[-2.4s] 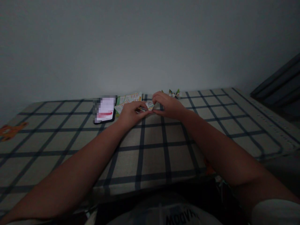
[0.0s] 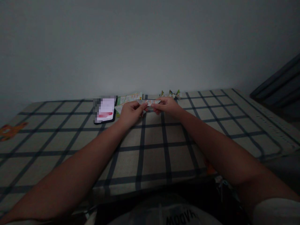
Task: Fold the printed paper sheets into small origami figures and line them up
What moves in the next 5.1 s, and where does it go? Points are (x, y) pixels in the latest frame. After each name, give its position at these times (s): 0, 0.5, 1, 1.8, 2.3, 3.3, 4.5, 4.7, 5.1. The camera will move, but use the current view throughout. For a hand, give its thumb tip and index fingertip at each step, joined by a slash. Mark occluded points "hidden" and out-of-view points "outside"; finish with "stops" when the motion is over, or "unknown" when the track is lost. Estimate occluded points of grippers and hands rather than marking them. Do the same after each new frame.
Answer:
small printed-paper origami figure: (149, 103) (149, 104) (150, 103) (150, 102) (150, 102) (149, 103) (150, 105) (150, 106) (150, 109)
left hand: (148, 103)/(145, 112) (150, 108)/(144, 114) (150, 107)/(148, 113) (146, 100)/(146, 110) (144, 100)/(143, 108) (149, 104)/(143, 109) (153, 106)/(148, 106) (152, 105)/(148, 103) (152, 110)/(150, 102)

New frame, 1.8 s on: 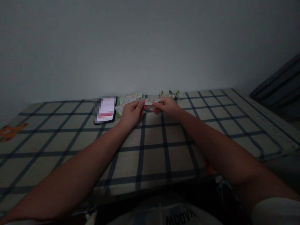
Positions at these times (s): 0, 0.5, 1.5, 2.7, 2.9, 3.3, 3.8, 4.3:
small printed-paper origami figure: (150, 102) (150, 102) (149, 103) (150, 105) (150, 106) (150, 109) stops
left hand: (146, 101)/(146, 110) (144, 100)/(143, 109) (149, 104)/(143, 110) (153, 107)/(148, 106) (152, 106)/(148, 103) (152, 110)/(150, 103) (149, 112)/(148, 102) (149, 113)/(149, 103)
right hand: (149, 104)/(153, 109) (150, 104)/(154, 109) (150, 106)/(151, 107) (150, 107)/(151, 107) (151, 107)/(150, 107) (153, 109)/(152, 110) stops

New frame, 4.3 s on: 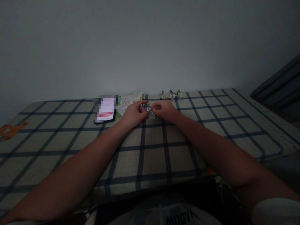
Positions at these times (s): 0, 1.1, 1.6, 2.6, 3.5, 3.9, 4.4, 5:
small printed-paper origami figure: (150, 110) (150, 110) (150, 110) (145, 106) (183, 89) (187, 95) stops
left hand: (149, 112)/(149, 103) (149, 111)/(147, 111) (149, 112)/(147, 112) (144, 106)/(143, 107) (147, 104)/(148, 106) (147, 105)/(148, 106) (147, 105)/(148, 105) (147, 114)/(146, 103)
right hand: (152, 110)/(151, 112) (152, 110)/(154, 112) (152, 111)/(154, 112) (150, 110)/(147, 107) (185, 94)/(184, 92) (187, 98)/(186, 96) (188, 98)/(187, 94) (160, 105)/(160, 106)

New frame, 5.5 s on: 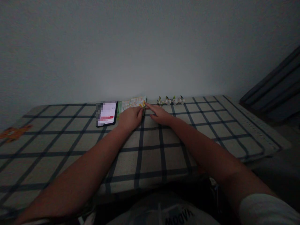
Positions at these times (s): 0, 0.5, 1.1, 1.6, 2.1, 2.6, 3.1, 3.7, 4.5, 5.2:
green and white printed paper sheet: (134, 105) (138, 104) (153, 102) (150, 105) (147, 101) (152, 102) (151, 102) (151, 105) (156, 111) (157, 112)
left hand: (143, 110)/(143, 111) (137, 104)/(137, 102) (154, 117)/(157, 113) (145, 104)/(146, 106) (143, 103)/(143, 101) (150, 106)/(148, 105) (149, 105)/(146, 105) (150, 109)/(149, 107) (154, 112)/(152, 111) (155, 114)/(154, 112)
right hand: (152, 116)/(145, 104) (147, 115)/(144, 98) (156, 104)/(154, 102) (158, 102)/(157, 98) (155, 107)/(157, 107) (157, 101)/(161, 102) (158, 100)/(160, 103) (158, 102)/(159, 104) stops

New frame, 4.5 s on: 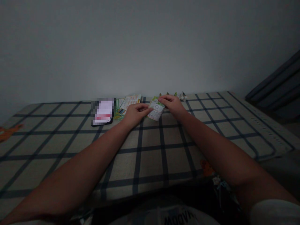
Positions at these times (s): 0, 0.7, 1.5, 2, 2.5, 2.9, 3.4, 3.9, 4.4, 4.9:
green and white printed paper sheet: (156, 109) (157, 110) (157, 111) (154, 105) (154, 105) (154, 105) (152, 103) (151, 102) (154, 97) (150, 95)
left hand: (154, 110)/(152, 109) (154, 111)/(153, 110) (154, 112)/(152, 114) (151, 107)/(148, 110) (151, 107)/(148, 111) (151, 107)/(147, 111) (150, 104)/(147, 108) (148, 102)/(146, 108) (149, 103)/(147, 104) (147, 102)/(144, 103)
right hand: (157, 99)/(157, 101) (157, 100)/(158, 101) (156, 101)/(157, 102) (156, 99)/(159, 103) (157, 98)/(160, 102) (160, 92)/(161, 100) (156, 98)/(156, 101) (155, 102)/(157, 104) (158, 99)/(159, 101) (156, 102)/(157, 101)

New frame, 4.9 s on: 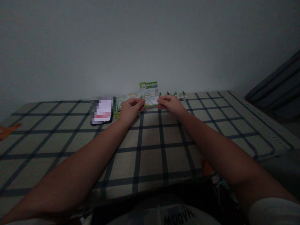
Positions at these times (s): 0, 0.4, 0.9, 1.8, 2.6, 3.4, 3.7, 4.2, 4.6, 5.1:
green and white printed paper sheet: (150, 94) (147, 99) (150, 102) (152, 107) (148, 104) (149, 108) (150, 108) (151, 108) (155, 109) (158, 109)
left hand: (146, 101)/(144, 102) (147, 102)/(143, 109) (149, 105)/(146, 109) (148, 106)/(150, 100) (150, 105)/(146, 100) (149, 103)/(148, 102) (149, 102)/(149, 102) (149, 104)/(148, 100) (150, 106)/(149, 105) (151, 109)/(150, 110)
right hand: (156, 101)/(157, 101) (154, 104)/(155, 104) (154, 102)/(157, 102) (157, 101)/(155, 101) (154, 103)/(152, 102) (152, 106)/(153, 106) (153, 104)/(153, 108) (154, 104)/(154, 108) (157, 105)/(158, 108) (158, 106)/(157, 109)

